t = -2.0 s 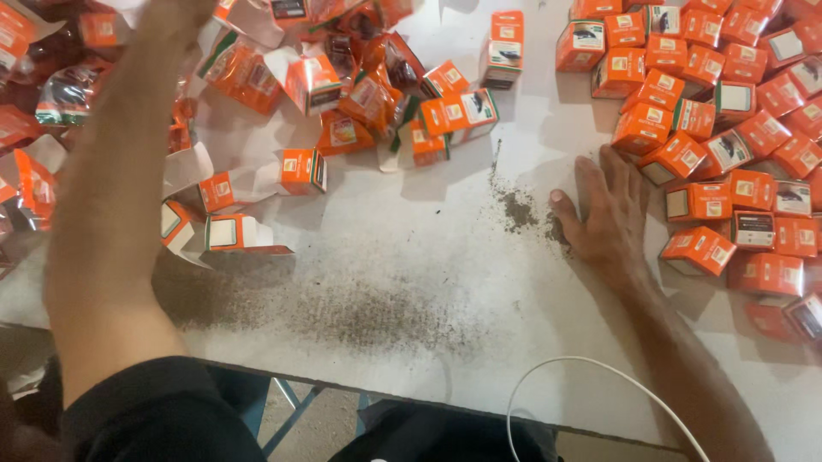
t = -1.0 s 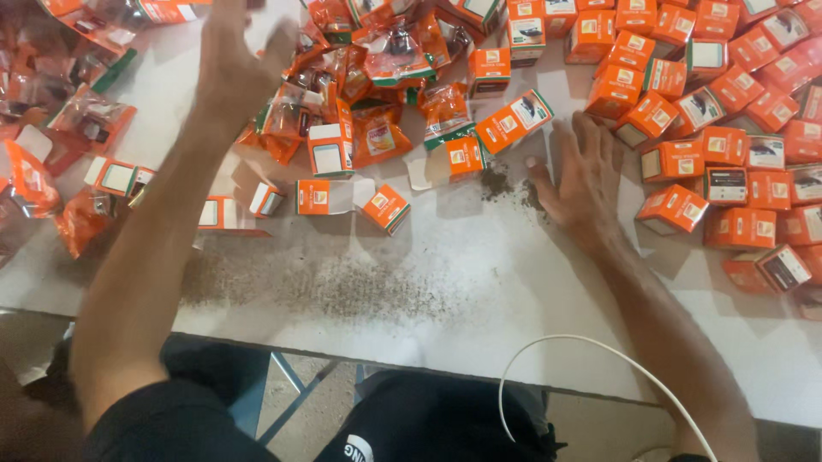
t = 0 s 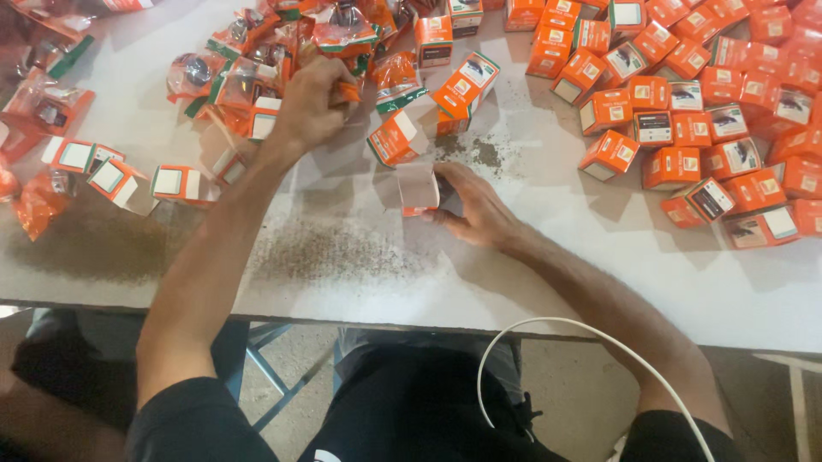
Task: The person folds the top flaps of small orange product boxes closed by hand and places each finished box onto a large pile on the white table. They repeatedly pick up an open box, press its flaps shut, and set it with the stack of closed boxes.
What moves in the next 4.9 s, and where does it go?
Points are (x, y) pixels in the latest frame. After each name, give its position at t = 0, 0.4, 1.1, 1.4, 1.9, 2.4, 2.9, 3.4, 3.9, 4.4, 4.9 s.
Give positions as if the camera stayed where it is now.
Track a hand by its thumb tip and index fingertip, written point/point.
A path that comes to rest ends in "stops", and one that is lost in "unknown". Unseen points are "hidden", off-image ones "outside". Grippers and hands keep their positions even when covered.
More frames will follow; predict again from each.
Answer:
small orange product box: (417, 190) (431, 212) (416, 194) (412, 195) (412, 194) (413, 195) (422, 196) (499, 136) (552, 95) stops
small orange product box: (398, 136) (398, 136) (398, 136) (398, 136) (398, 136) (398, 136) (398, 136) (398, 136) (432, 175) (418, 184) (421, 173)
orange and green plastic packet: (344, 90) (422, 191) (413, 197) (411, 200) hidden hidden hidden hidden hidden hidden hidden
orange and green plastic packet: (397, 81) (397, 81) (397, 81) (397, 81) (397, 81) (397, 81) (397, 81) (397, 81) (397, 81) (375, 136) (428, 196)
left hand: (355, 96)/(350, 76) (419, 231)/(424, 211) (423, 196)/(422, 178) (412, 214)/(394, 169) (411, 194)/(408, 174) (413, 192)/(414, 171) (420, 209)/(424, 193) (405, 169)/(388, 119) (388, 106)/(385, 62) (380, 151)/(363, 132) (418, 217)/(421, 182)
right hand: (427, 219)/(428, 170) (437, 215)/(433, 176) (435, 219)/(429, 175) (427, 222)/(426, 173) (429, 222)/(426, 182) (435, 218)/(431, 196) (433, 211)/(449, 172) (486, 158)/(497, 124) (440, 207)/(448, 153) (433, 216)/(436, 171) (438, 220)/(436, 165)

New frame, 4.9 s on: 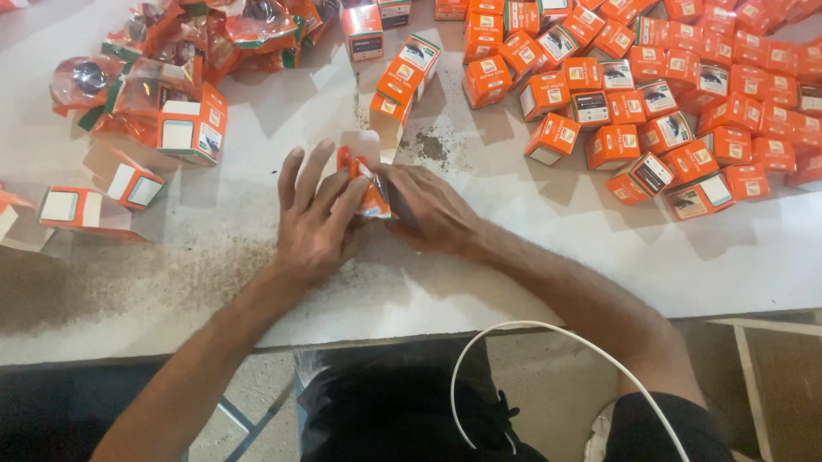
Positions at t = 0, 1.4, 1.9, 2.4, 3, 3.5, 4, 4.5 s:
small orange product box: (363, 173) (364, 181) (378, 184) (481, 111) (513, 101) stops
small orange product box: (387, 115) (387, 115) (387, 115) (387, 115) (409, 150) (387, 174) (392, 161) (390, 183)
orange and green plastic packet: hidden (260, 22) (260, 22) (260, 22) (260, 22) (276, 34) (261, 55) (389, 213)
left hand: (365, 219)/(362, 181) (358, 181)/(358, 159) (365, 204)/(371, 185) (354, 179)/(344, 151) (387, 136)/(399, 110) (304, 53)/outside (266, 57)/(246, 5) (381, 211)/(395, 191)
right hand: (387, 221)/(378, 163) (388, 210)/(381, 189) (387, 206)/(390, 167) (459, 130)/(463, 98) (412, 180)/(418, 102) (397, 188)/(387, 144) (400, 187)/(402, 123) (386, 214)/(384, 162)

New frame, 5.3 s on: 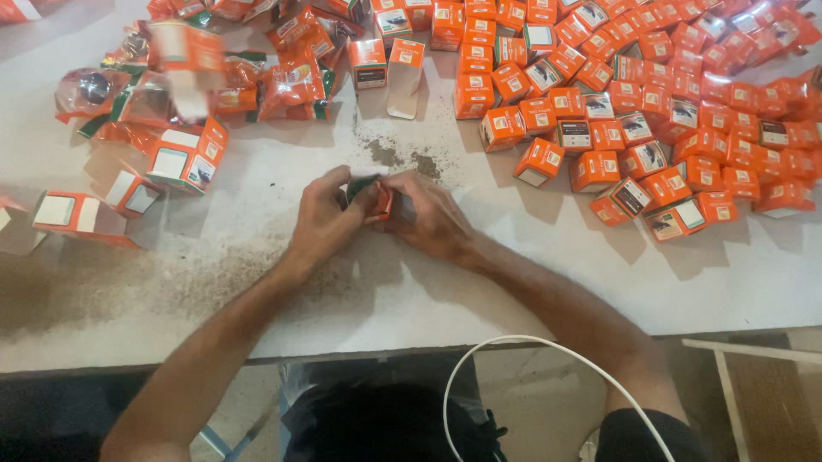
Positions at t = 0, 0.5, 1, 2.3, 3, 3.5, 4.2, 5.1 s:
small orange product box: (372, 200) (373, 199) (380, 201) (440, 114) (449, 161) stops
small orange product box: (405, 73) (405, 73) (405, 73) (405, 73) (392, 170) (372, 187) stops
orange and green plastic packet: (294, 89) (294, 89) (294, 89) (294, 89) (290, 94) (286, 99) (379, 193) (367, 194)
left hand: (372, 196)/(362, 197) (351, 188)/(364, 181) (384, 231)/(383, 195) (378, 139)/(372, 121) (310, 92)/(325, 55) (300, 122)/(283, 78) (365, 200)/(365, 183) (358, 178)/(362, 176)
right hand: (381, 226)/(385, 180) (385, 224)/(376, 195) (389, 224)/(403, 175) (431, 148)/(447, 99) (397, 192)/(408, 145) (395, 212)/(385, 180) (383, 216)/(383, 165) (384, 211)/(379, 181)

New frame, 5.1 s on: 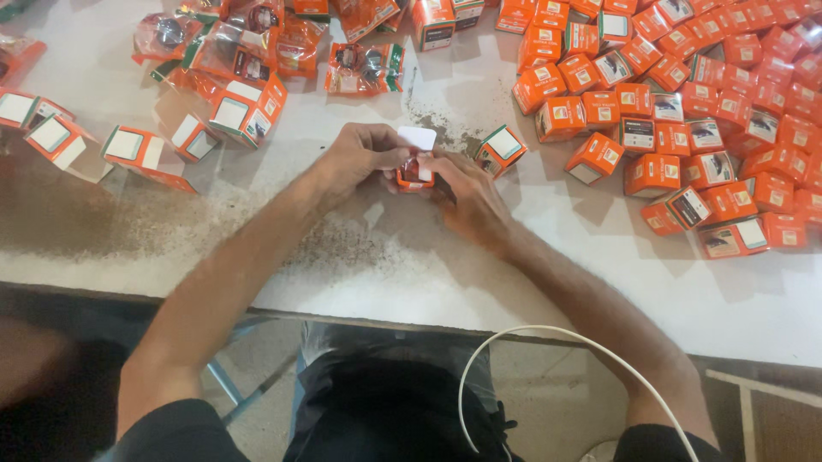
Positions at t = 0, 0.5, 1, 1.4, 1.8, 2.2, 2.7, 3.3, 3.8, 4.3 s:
small orange product box: (415, 167) (420, 172) (421, 169) (508, 94) (508, 79) stops
small orange product box: (247, 109) (247, 109) (247, 109) (247, 109) (282, 119) (450, 130) (438, 156) (444, 154) (432, 150) (430, 154)
orange and green plastic packet: (363, 69) (363, 69) (363, 69) (363, 69) (363, 69) (369, 65) (407, 133) (434, 153) hidden hidden
left hand: (405, 155)/(409, 153) (415, 191)/(420, 162) (421, 211)/(409, 184) (352, 139)/(341, 111) (300, 129)/(283, 88) (373, 103)/(394, 41) (409, 150)/(406, 128) (435, 178)/(439, 155) (436, 150)/(437, 131) (435, 141)/(430, 140)
right hand: (426, 191)/(425, 160) (431, 191)/(442, 149) (424, 200)/(440, 132) (496, 116)/(532, 77) (430, 182)/(437, 142) (436, 169)/(453, 123) (434, 188)/(443, 156) (435, 185)/(440, 151) (433, 182)/(457, 133) (435, 180)/(440, 150)

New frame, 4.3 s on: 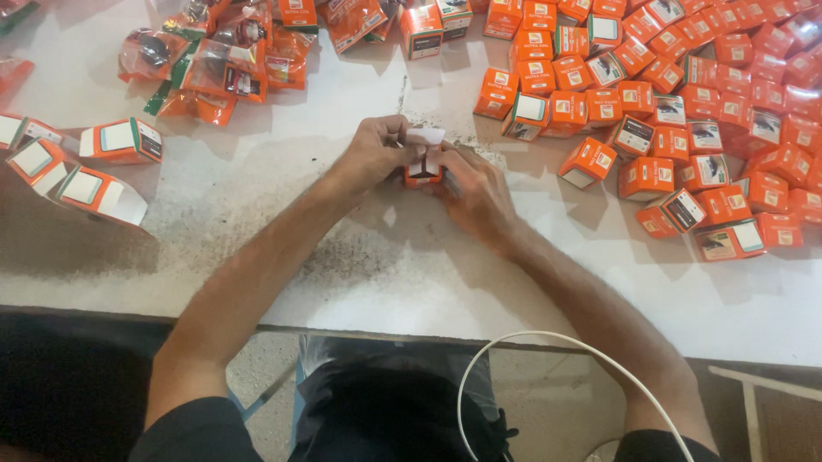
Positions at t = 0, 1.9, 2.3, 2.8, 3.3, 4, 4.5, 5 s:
small orange product box: hidden (439, 131) (433, 143) (442, 154) (433, 142) (423, 149) (429, 148) (440, 154)
orange and green plastic packet: (356, 21) (370, 11) (318, 28) (412, 150) (430, 149) (427, 149) (426, 149) hidden
left hand: (427, 148)/(422, 147) (380, 18)/outside (364, 73)/(358, 36) (418, 160)/(402, 137) (435, 168)/(433, 149) (427, 142)/(429, 127) (413, 136)/(416, 135) (430, 154)/(440, 134)
right hand: (428, 188)/(432, 158) (434, 160)/(453, 118) (428, 173)/(446, 135) (428, 181)/(444, 148) (429, 186)/(445, 152) (431, 181)/(439, 134) (431, 179)/(435, 145) (438, 182)/(444, 146)

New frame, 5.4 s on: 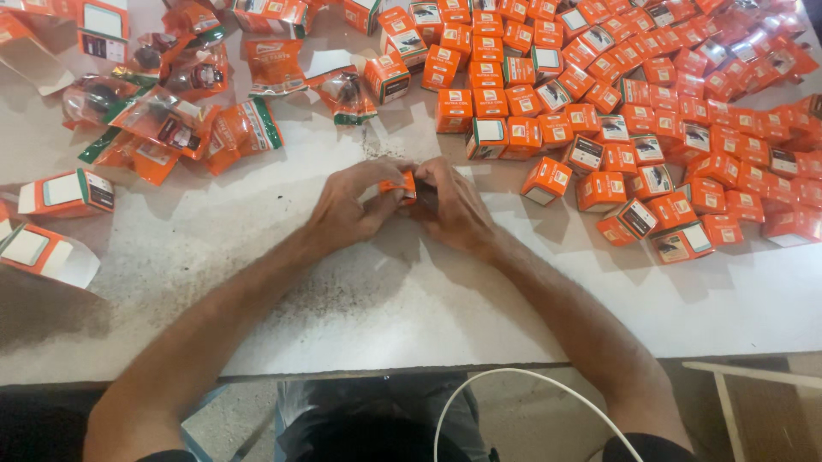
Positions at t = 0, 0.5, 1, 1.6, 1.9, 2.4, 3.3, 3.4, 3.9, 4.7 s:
small orange product box: (399, 187) (398, 181) (455, 121) stops
small orange product box: (387, 77) (387, 77) (390, 68) (406, 165) (405, 181) (402, 184) (390, 190) stops
orange and green plastic packet: (344, 94) (344, 94) (344, 94) (361, 114) (367, 164) (402, 206) (386, 194) (382, 195) hidden hidden
left hand: (397, 199)/(404, 183) (379, 208)/(395, 179) (410, 91)/(402, 51) (344, 128)/(367, 114) (361, 184)/(369, 166) (390, 220)/(406, 190) (382, 193)/(393, 177) (379, 188)/(390, 178) (391, 203)/(395, 180) (375, 223)/(395, 207)
right hand: (409, 210)/(424, 172) (399, 202)/(403, 149) (447, 152)/(465, 103) (408, 195)/(416, 151) (407, 208)/(415, 177) (405, 221)/(400, 179) (400, 220)/(397, 181) (397, 221)/(395, 180) (400, 214)/(411, 188) (397, 221)/(404, 168)

